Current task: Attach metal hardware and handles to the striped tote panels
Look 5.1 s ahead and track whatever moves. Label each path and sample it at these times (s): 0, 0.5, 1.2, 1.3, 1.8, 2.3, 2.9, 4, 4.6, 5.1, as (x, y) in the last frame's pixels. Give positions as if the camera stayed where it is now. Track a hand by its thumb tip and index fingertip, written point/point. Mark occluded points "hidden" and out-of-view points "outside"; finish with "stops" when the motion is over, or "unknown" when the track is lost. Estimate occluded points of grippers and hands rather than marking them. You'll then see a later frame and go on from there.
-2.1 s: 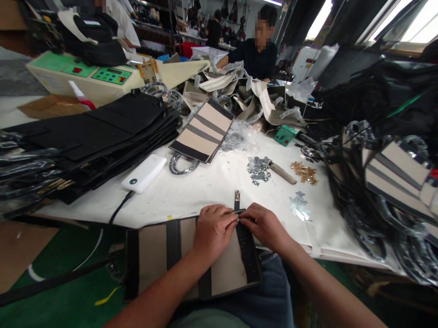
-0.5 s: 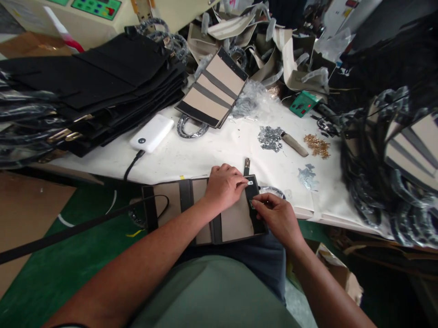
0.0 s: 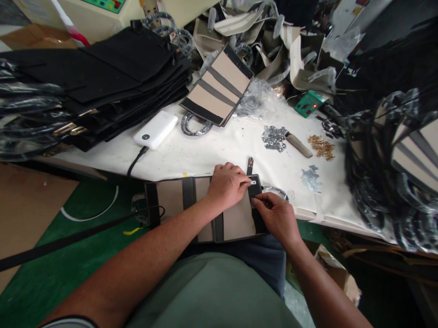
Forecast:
hand tool with wrapped handle: (298, 145) (298, 145) (298, 145) (298, 145) (298, 145) (293, 140) (298, 157) (267, 169) (278, 170) (268, 173)
right hand: (255, 199)/(255, 202) (257, 203)/(254, 197) (256, 207)/(257, 195) (256, 208)/(258, 194) (259, 203)/(258, 194) (286, 143)/(291, 137) (300, 149)/(299, 145) (261, 162)/(261, 175) (272, 161)/(271, 175) (264, 164)/(266, 178)

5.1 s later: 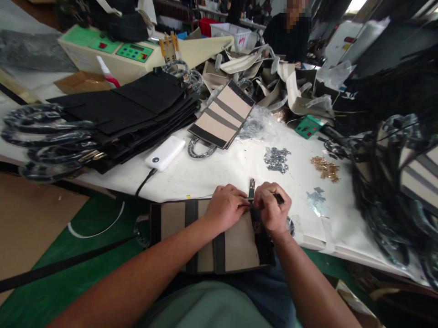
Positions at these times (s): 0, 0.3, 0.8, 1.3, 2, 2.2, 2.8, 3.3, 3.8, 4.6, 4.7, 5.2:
striped beige and black tote panel: (211, 236) (211, 234) (210, 237) (211, 236) (212, 232) (208, 224) (209, 239) (214, 236) stops
hand tool with wrapped handle: (270, 199) (270, 201) (261, 199) (271, 200) (278, 197) (277, 207) (270, 316) (263, 300) (264, 298) (303, 311) (311, 278) (285, 227)
left hand: (249, 207)/(251, 207) (247, 207)/(248, 207) (245, 204)/(248, 206) (246, 203)/(245, 202) (246, 202)/(245, 202) (243, 203)/(244, 202) (245, 204)/(246, 199) (258, 266)/(261, 231) (251, 280)/(261, 235) (250, 277)/(261, 235) (250, 276)/(261, 235) unknown
right hand: (265, 189)/(268, 203) (262, 193)/(265, 206) (253, 193)/(257, 205) (265, 189)/(268, 202) (262, 194)/(263, 207) (262, 197)/(264, 213) (272, 264)/(264, 272) (267, 255)/(264, 260) (268, 254)/(264, 258) (317, 272)/(307, 288) (341, 263)/(325, 270) (309, 213)/(304, 225)

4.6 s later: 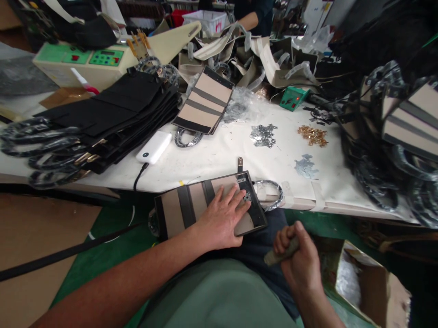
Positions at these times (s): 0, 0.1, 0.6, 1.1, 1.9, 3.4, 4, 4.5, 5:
hand tool with wrapped handle: (283, 252) (284, 222) (266, 189) (260, 189) (262, 190) (254, 189) (257, 187) (242, 195) (245, 191)
right hand: (296, 222)/(291, 237) (309, 205)/(300, 216) (284, 173)/(283, 184) (259, 178)/(262, 191) (256, 180)/(261, 194) (242, 182)/(248, 195) (252, 171)/(257, 187) (230, 189)/(239, 201) (245, 181)/(251, 197)

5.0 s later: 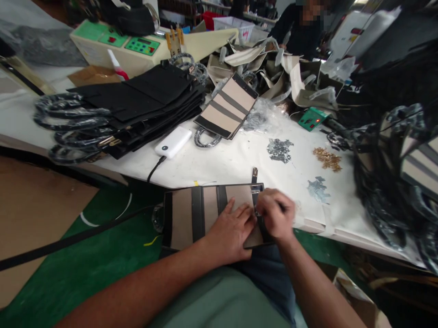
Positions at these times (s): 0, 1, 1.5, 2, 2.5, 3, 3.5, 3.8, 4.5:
striped beige and black tote panel: (216, 218) (216, 225) (301, 271) outside (272, 241) (281, 232) (283, 232) (284, 231) (279, 237)
hand tool with wrapped handle: (272, 208) hidden hidden hidden (261, 187) (289, 201) (272, 203) (255, 201) (264, 199)
square metal backing washer: hidden (256, 215) (341, 233) (318, 307) (244, 218) (246, 207) stops
left hand: (253, 252)/(257, 221) (252, 260)/(253, 232) (244, 271)/(254, 242) (255, 264)/(277, 240) (243, 223)/(244, 223) (246, 209)/(248, 212) stops

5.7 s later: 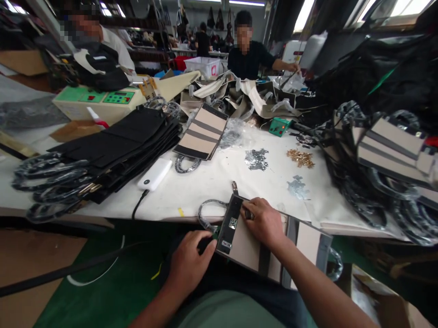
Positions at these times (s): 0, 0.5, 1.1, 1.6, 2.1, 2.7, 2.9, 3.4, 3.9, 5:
striped beige and black tote panel: (272, 242) (273, 247) (274, 230) (264, 244) (263, 242) (264, 241) (263, 241) (262, 243) (258, 240) (258, 237)
hand tool with wrapped handle: (249, 213) (250, 207) (245, 211) (237, 207) (257, 218) (261, 219) (263, 217) (268, 204) (275, 181) (275, 181)
square metal backing washer: (233, 223) (234, 223) (230, 225) (222, 220) (222, 223) (222, 223) (222, 223) (222, 223) (220, 223) (220, 229)
left hand: (217, 240)/(217, 240) (235, 213)/(238, 198) (228, 205)/(236, 204) (224, 200)/(228, 199) (223, 210)/(228, 201) (221, 210)/(228, 200) (221, 211)/(229, 201) (221, 211)/(227, 200) (221, 210)/(227, 200) (222, 215)/(227, 202)
right hand: (245, 210)/(241, 206) (246, 204)/(242, 204) (244, 209)/(238, 209) (234, 205)/(231, 204) (234, 209)/(231, 203) (234, 212)/(230, 203) (235, 212)/(231, 204) (241, 199)/(242, 194) (295, 186)/(291, 184) unknown

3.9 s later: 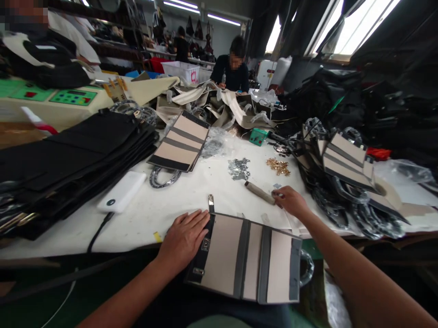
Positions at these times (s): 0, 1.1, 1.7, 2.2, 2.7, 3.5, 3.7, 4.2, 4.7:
hand tool with wrapped handle: (260, 192) (260, 192) (260, 192) (260, 192) (260, 192) (257, 192) (235, 204) (227, 213) (214, 212)
left hand: (206, 229)/(213, 216) (207, 234)/(212, 219) (207, 231)/(212, 217) (208, 229)/(213, 216) (212, 221)/(215, 217) (213, 219)/(216, 220) (213, 219)/(217, 219) (213, 220)/(216, 219) (209, 220)/(211, 212)

